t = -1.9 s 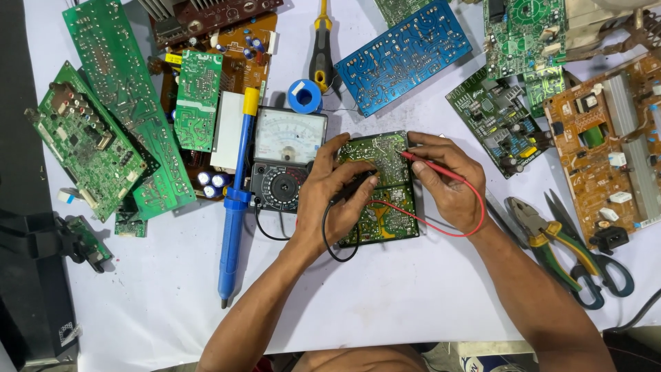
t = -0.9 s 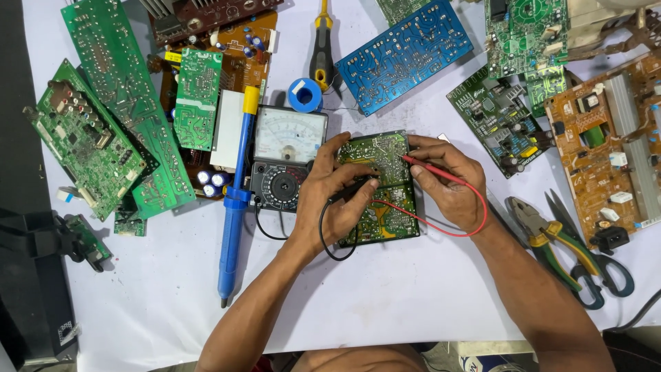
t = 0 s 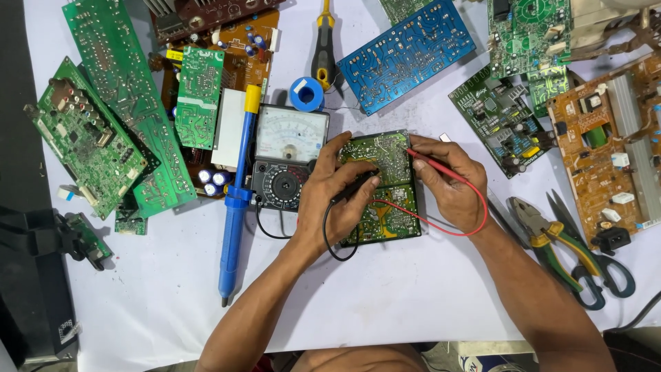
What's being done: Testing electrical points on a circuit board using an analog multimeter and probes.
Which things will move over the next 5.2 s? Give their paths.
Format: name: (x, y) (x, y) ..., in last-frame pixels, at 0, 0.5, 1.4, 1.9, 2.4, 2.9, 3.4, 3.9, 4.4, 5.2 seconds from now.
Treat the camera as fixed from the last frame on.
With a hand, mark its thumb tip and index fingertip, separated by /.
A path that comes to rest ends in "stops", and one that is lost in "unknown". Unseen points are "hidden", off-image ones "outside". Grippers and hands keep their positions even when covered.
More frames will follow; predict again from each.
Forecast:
right hand: (414, 161)/(414, 150) (415, 162)/(416, 153) (414, 165)/(415, 155) (414, 162)/(415, 152) (415, 166)/(416, 156) (415, 168)/(417, 158) (413, 163)/(413, 153) (417, 168)/(416, 159) (417, 175)/(415, 164) (420, 163)/(420, 155)

